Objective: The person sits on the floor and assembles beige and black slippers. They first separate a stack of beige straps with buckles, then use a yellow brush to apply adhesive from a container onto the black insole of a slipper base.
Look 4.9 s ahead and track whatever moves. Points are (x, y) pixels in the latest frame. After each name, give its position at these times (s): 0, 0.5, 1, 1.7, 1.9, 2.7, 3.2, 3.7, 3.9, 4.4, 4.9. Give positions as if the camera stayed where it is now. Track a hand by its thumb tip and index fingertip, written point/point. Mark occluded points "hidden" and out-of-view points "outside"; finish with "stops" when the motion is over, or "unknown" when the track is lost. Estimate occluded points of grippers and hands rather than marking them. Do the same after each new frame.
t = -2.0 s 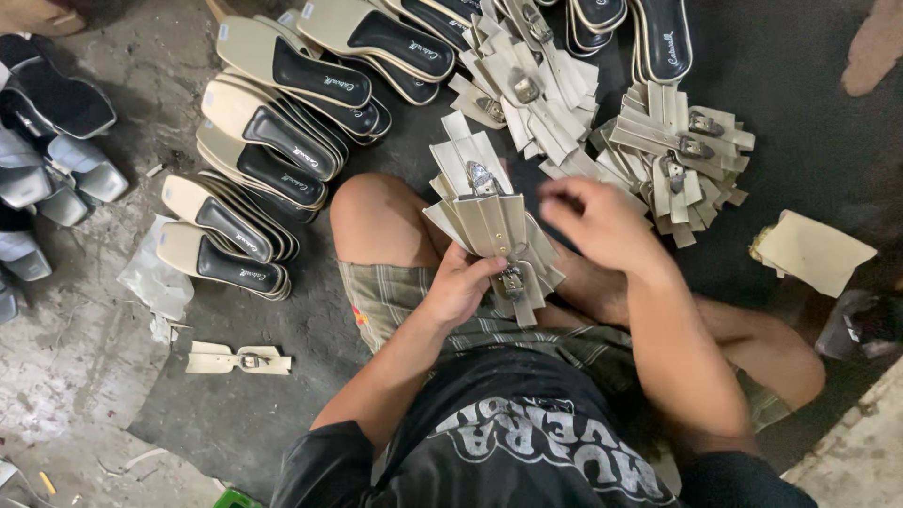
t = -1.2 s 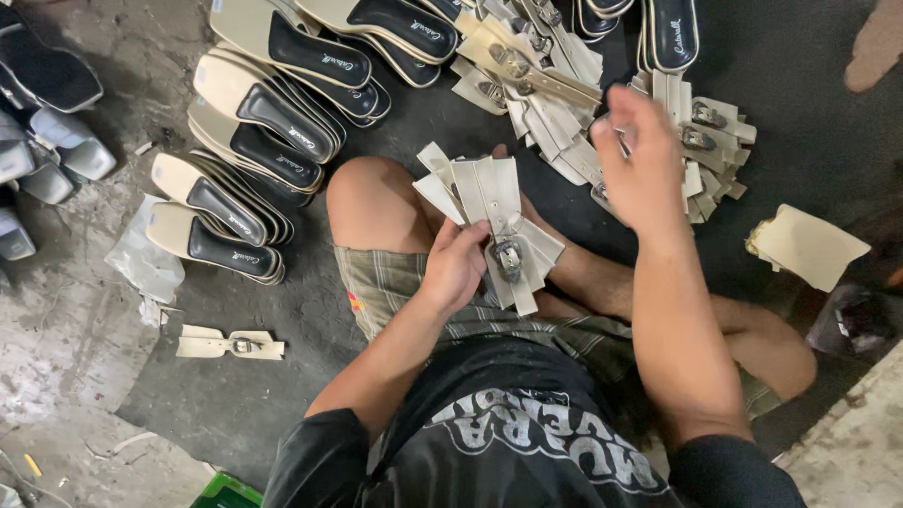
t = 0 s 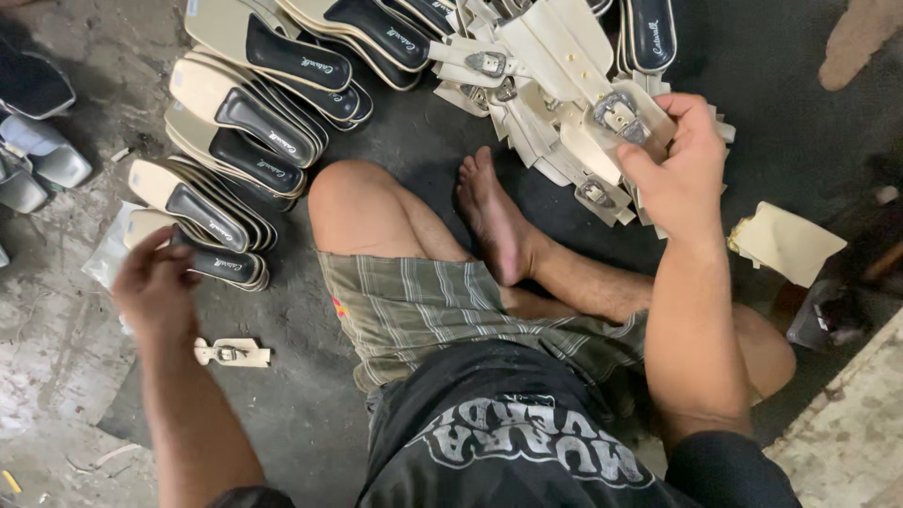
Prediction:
beige buckled strap: (590, 127) (500, 90) (471, 83) stops
beige buckled strap with black underside: (595, 82) (652, 88) (671, 116) stops
beige buckled strap with black underside: (230, 353) (230, 353) (196, 373) (114, 290) (436, 318) (834, 217) (681, 181) (668, 118) (625, 126) stops
left hand: (167, 270)/(165, 244) (106, 398)/(32, 448) (217, 325)/(180, 366) (348, 266)/(279, 213) (433, 307)/(419, 229) (353, 242)/(322, 203) (368, 207)/(355, 180) (365, 206)/(352, 180) (364, 206)/(353, 179) (362, 204)/(351, 179) (193, 179)/(198, 181)
right hand: (623, 144)/(649, 105) (674, 142)/(695, 117) (724, 210)/(751, 195) (647, 233)/(647, 222) (555, 297)/(546, 275) (879, 293)/(857, 251) (731, 210)/(762, 186) (666, 142)/(737, 70) (611, 192)/(667, 101) (608, 200)/(645, 108) (605, 175)/(652, 86)

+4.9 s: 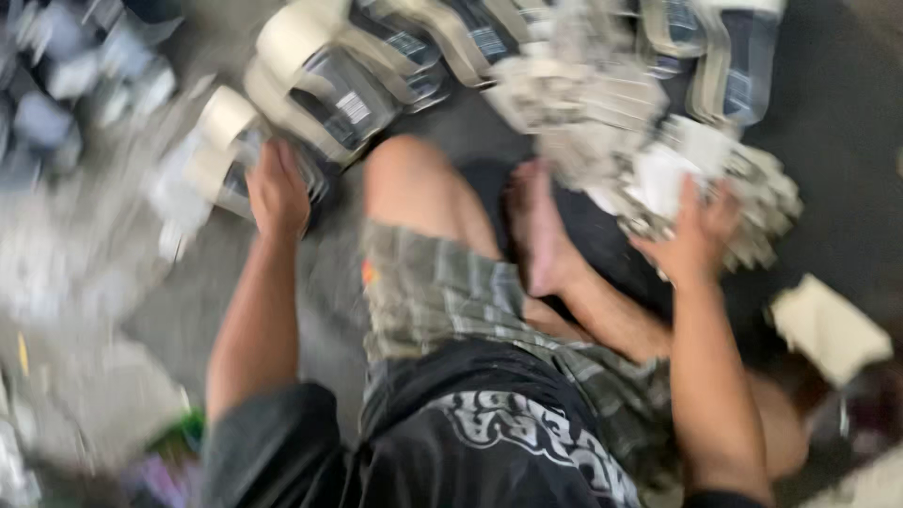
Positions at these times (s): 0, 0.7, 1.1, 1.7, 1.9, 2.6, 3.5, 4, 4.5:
clear plastic bag: (176, 190) (107, 139) (10, 141) hidden hidden hidden hidden hidden hidden
left hand: (283, 154)/(285, 158) (204, 164)/(183, 151) (48, 172)/(37, 163) outside outside outside (717, 250)/(791, 174) (715, 249)/(764, 192) (704, 272)/(768, 224)
right hand: (630, 243)/(685, 177) (671, 249)/(730, 221) (697, 303)/(733, 296) (718, 322)/(740, 314) (723, 336)/(743, 328) (729, 334)/(750, 323) (730, 436)/(725, 433) (724, 387)/(715, 383) (716, 434)/(707, 422)

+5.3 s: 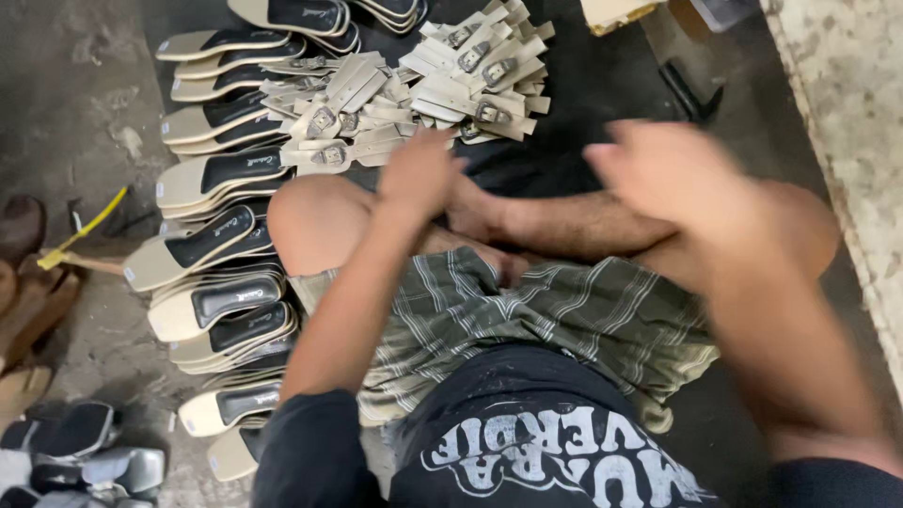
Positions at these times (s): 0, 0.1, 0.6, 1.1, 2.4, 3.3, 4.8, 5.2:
rectangular glue container: hidden hidden hidden hidden hidden (507, 158) (523, 137) (533, 133)
cream cover sheet: (618, 11) (618, 11) (618, 11) (618, 11) (533, 108) (518, 133) hidden hidden
left hand: (454, 153)/(443, 154) (507, 162)/(500, 146) (495, 220)/(462, 204) (483, 125)/(473, 107) (502, 93)/(517, 6) (501, 143)/(494, 85) (495, 134)/(500, 80) (270, 93)/(237, 75)
right hand: (610, 159)/(632, 142) (539, 171)/(558, 177) (503, 230)/(518, 222) (519, 164)/(521, 155) (553, 112)/(548, 64) (523, 98)/(518, 83) (576, 127)/(585, 123) (580, 130)/(594, 127)

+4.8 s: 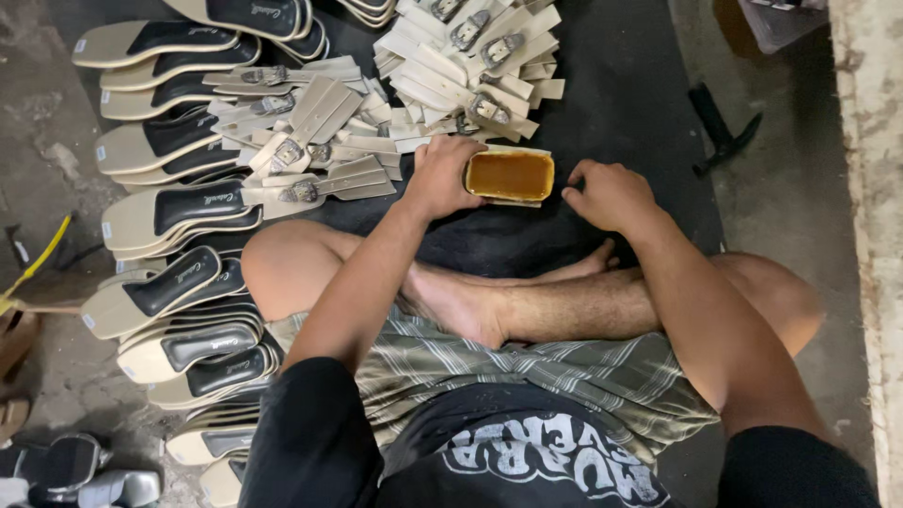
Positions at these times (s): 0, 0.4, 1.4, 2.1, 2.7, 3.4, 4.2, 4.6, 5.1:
beige buckled strap with black underside: (468, 99) (468, 99) (468, 99) (489, 90) (467, 236) (511, 285) (517, 278) (523, 294) (514, 278)
rectangular glue container: (509, 175) (530, 170) stops
yellow brush: (37, 261) (37, 261) (336, 164) (587, 166) (587, 180) (592, 232) (595, 240) (597, 219) (613, 200)
left hand: (481, 204)/(484, 144) (221, 181)/(177, 168) (329, 207)/(321, 183) (501, 108)/(529, 78) (492, 193)/(490, 176) (543, 275)/(543, 242) (539, 271)/(542, 238) (547, 282)/(551, 248) (524, 268)/(524, 246)
right hand: (569, 193)/(579, 183) (572, 184)/(587, 177) (521, 219)/(520, 174) (615, 168)/(611, 153) (610, 184)/(610, 173) (612, 244)/(609, 225) (621, 247)/(617, 227) (623, 238)/(625, 217) (630, 220)/(628, 204)

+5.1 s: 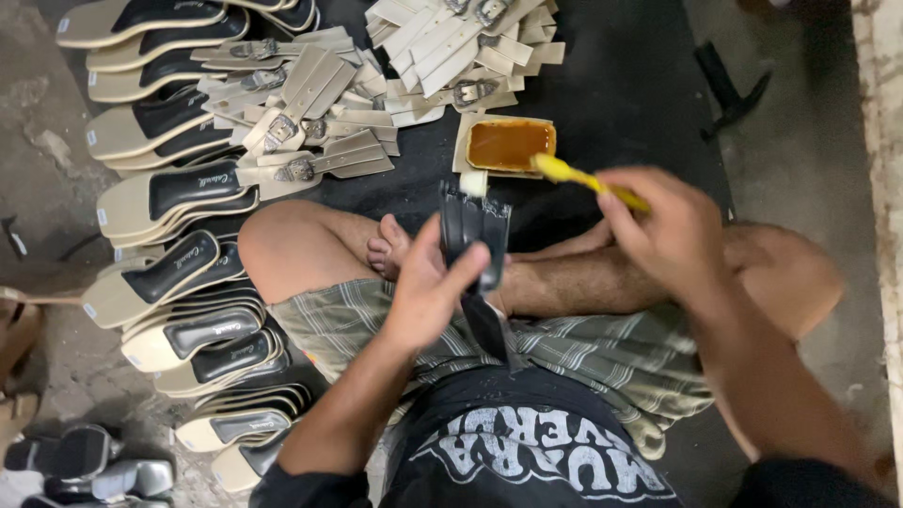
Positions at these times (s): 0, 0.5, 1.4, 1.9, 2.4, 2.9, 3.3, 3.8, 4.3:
beige buckled strap with black underside: (473, 31) (473, 31) (473, 31) (473, 31) (473, 31) (473, 31) (471, 41) (444, 96) (445, 230)
beige buckled strap with black underside: (477, 271) (419, 243) (420, 192) (495, 190) outside outside outside hidden hidden
yellow brush: (586, 179) (550, 133) (559, 252) (667, 171) outside outside outside (542, 137) (576, 146)
left hand: (486, 260)/(488, 235) (479, 263)/(478, 234) (479, 197)/(476, 190) (544, 245)/(520, 251) (521, 86)/(500, 39) (475, 65)/(468, 19) (460, 69)/(467, 24) (407, 82)/(433, 48) (478, 198)/(473, 169)
right hand: (600, 201)/(597, 183) (578, 158)/(579, 146) (583, 259)/(581, 241) (612, 194)/(630, 185) outside outside outside (556, 145)/(558, 134) (596, 154)/(589, 143)

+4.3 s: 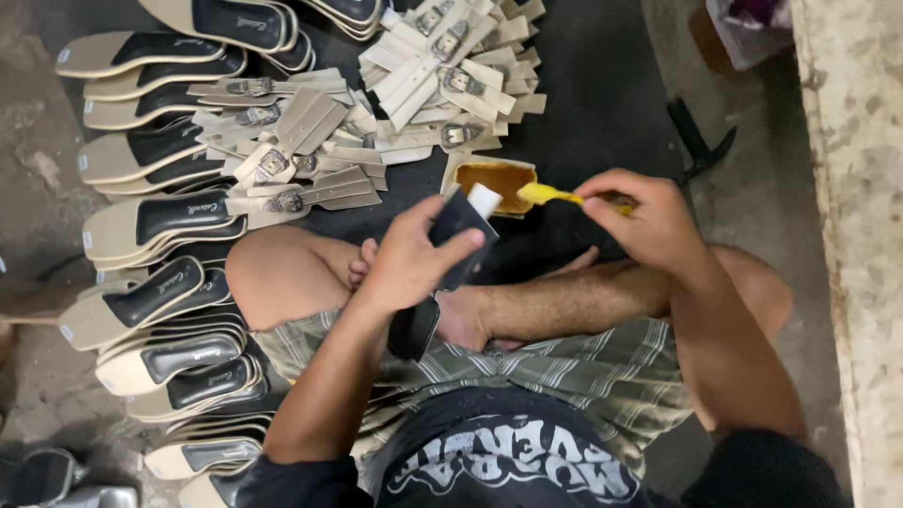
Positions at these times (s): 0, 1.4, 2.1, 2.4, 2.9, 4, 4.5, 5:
beige buckled strap with black underside: (444, 265) (482, 267) (486, 275) (502, 337) (395, 189) (428, 192) (525, 182) outside
yellow brush: (567, 196) (547, 188) (547, 179) (600, 149) (546, 217) (557, 196) (580, 158) outside
left hand: (477, 239)/(473, 211) (516, 243)/(508, 222) (517, 254)/(512, 239) (499, 378)/(521, 346) (448, 199)/(427, 189) (477, 211)/(457, 190) (550, 218)/(525, 187) (472, 115)/(454, 85)
right hand: (584, 205)/(578, 195) (572, 199)/(570, 185) (575, 195)/(572, 181) (619, 177)/(611, 165) (559, 221)/(557, 208) (570, 202)/(570, 192) (551, 189)/(550, 172) outside

